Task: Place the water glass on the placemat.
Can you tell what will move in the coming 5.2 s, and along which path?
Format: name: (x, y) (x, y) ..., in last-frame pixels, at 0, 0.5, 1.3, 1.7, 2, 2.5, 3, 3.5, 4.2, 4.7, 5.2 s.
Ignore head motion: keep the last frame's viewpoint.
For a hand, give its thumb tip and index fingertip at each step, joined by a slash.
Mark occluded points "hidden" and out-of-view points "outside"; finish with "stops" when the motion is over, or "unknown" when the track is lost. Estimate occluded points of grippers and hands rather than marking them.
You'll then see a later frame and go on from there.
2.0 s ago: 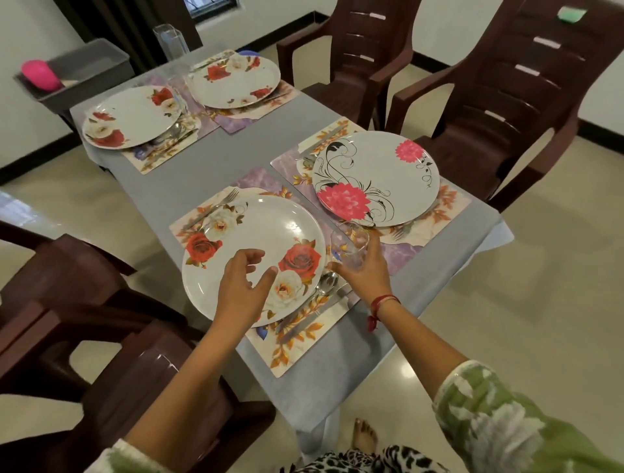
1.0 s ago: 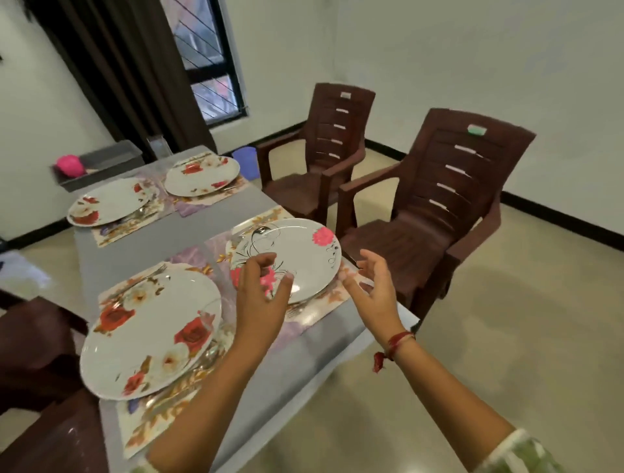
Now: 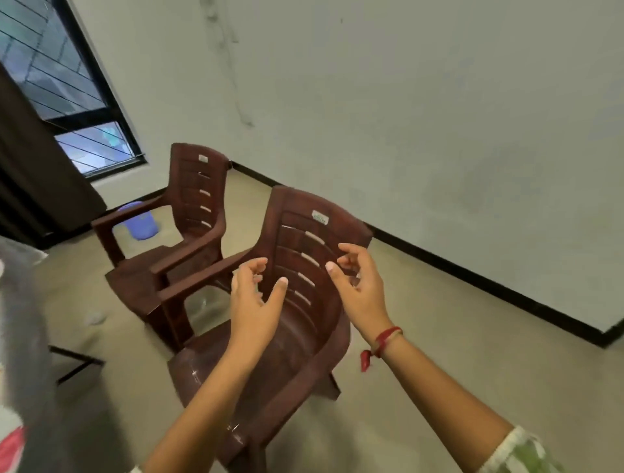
left hand: (281, 277)/(266, 260) (368, 173)/(355, 164) (283, 122)/(274, 119) (238, 119)/(235, 116) (195, 128)/(192, 125) (116, 132)/(110, 132) (64, 155)/(59, 157) outside outside outside outside
right hand: (328, 263)/(337, 247) (377, 162)/(378, 153) (285, 115)/(283, 110) (242, 110)/(238, 106) (202, 114)/(199, 110) (123, 124)/(117, 123) (53, 143)/(49, 143) outside outside outside outside

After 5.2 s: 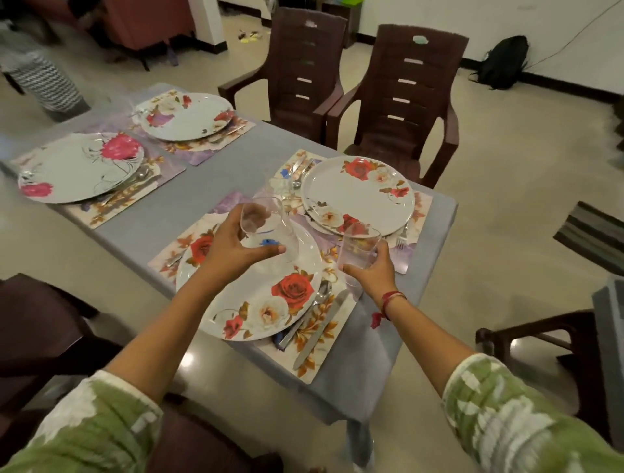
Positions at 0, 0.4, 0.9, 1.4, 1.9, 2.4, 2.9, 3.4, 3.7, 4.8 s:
clear glass with blue flower: (266, 228) (261, 237) (262, 245) (248, 396) hidden hidden hidden hidden outside (30, 176)
left hand: (285, 246)/(267, 214) (280, 252)/(261, 220) (282, 264)/(263, 231) (273, 437)/(242, 363) unknown
right hand: (341, 265)/(365, 246) (331, 261)/(355, 243) (336, 268)/(374, 239) (254, 462)/(286, 356) unknown

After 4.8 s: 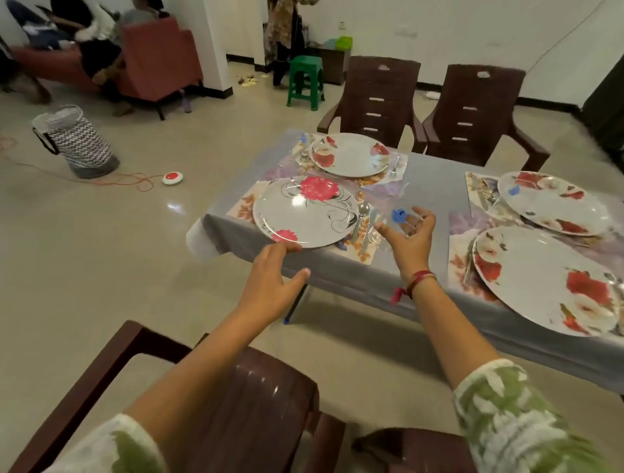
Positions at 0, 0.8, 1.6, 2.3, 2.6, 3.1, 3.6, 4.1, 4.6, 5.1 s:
clear glass with blue flower: (398, 216) (382, 175) (378, 183) (378, 183) hidden hidden hidden hidden hidden hidden
left hand: (308, 267)/(300, 246) (339, 220)/(335, 205) (338, 229)/(331, 214) (350, 324)/(342, 294) outside unknown
right hand: (376, 224)/(411, 209) (369, 184)/(387, 170) (371, 199)/(394, 191) (397, 312)/(411, 298) outside unknown

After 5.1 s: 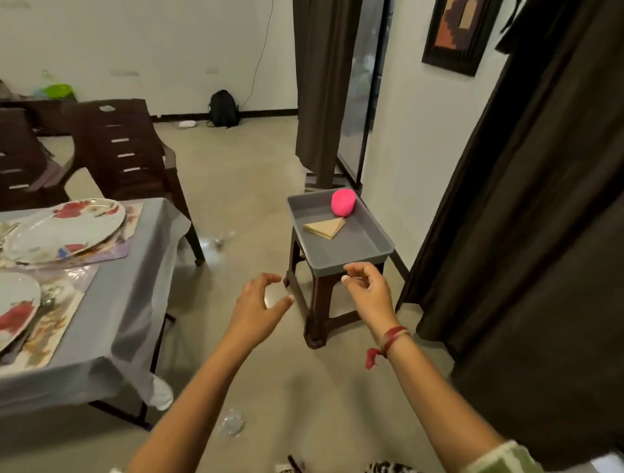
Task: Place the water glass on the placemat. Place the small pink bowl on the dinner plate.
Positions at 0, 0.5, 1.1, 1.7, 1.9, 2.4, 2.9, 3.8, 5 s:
small pink bowl: hidden hidden hidden hidden hidden hidden hidden (125, 128) (21, 224)
small pink bowl (base of stack): (343, 202) (343, 202) (343, 204) (343, 211) (347, 207) (346, 186) (249, 195) (130, 187) (20, 205)
left hand: (293, 294)/(281, 277) (310, 203)/(302, 200) (332, 195)/(321, 186) (336, 195)/(327, 193) (335, 187)/(326, 188) (342, 163)/(333, 173) (259, 178)/(240, 179) (135, 157)/(114, 179) (28, 172)/outside
right hand: (344, 275)/(344, 267) (344, 200)/(346, 197) (347, 196)/(354, 208) (348, 207)/(348, 207) (351, 203)/(353, 201) (350, 184)/(348, 182) (253, 169)/(254, 162) (136, 125)/(131, 148) (40, 236)/(7, 215)

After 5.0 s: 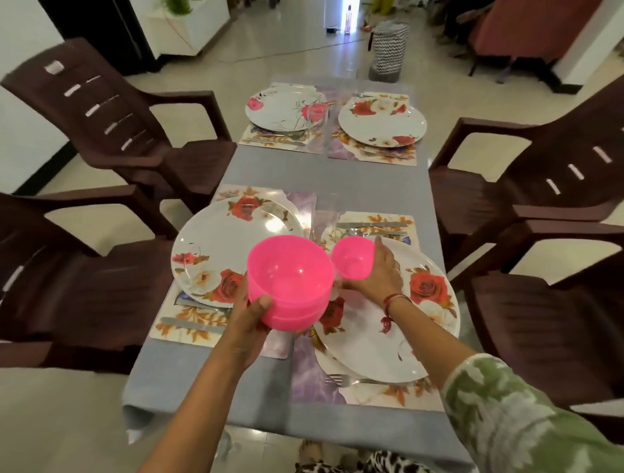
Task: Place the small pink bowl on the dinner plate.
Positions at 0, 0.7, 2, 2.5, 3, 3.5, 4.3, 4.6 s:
small pink bowl (base of stack): (290, 283) (491, 319) outside outside outside outside outside outside
left hand: (280, 306)/(278, 260) (498, 337)/(469, 284) outside outside outside outside outside outside/(533, 5)
right hand: (335, 281)/(379, 235) (497, 356)/(507, 348) unknown

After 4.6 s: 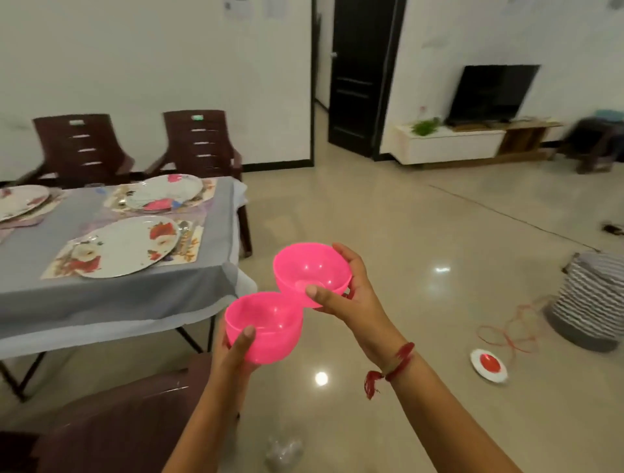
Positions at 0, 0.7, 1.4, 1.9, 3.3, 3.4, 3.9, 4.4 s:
small pink bowl: (312, 274) (249, 204) (154, 229) (147, 219) (152, 215) stops
small pink bowl: hidden hidden hidden hidden (147, 173) (147, 184) (137, 190) (142, 190)
small pink bowl (base of stack): (263, 328) (216, 229) (137, 203) (124, 214) (141, 144) (141, 142) (152, 150) (189, 137)
left hand: (262, 336)/(258, 302) (223, 221)/(190, 233) (147, 192)/(111, 214) (133, 200)/(98, 229) (147, 132)/(122, 153) (147, 131)/(125, 149) (159, 133)/(131, 162) (200, 128)/(169, 150)
right hand: (302, 292)/(331, 244) (258, 204)/(252, 196) (167, 225)/(161, 220) (149, 221)/(161, 225) (150, 171)/(142, 159) (151, 182)/(138, 170) (143, 186)/(128, 177) (203, 138)/(174, 129)

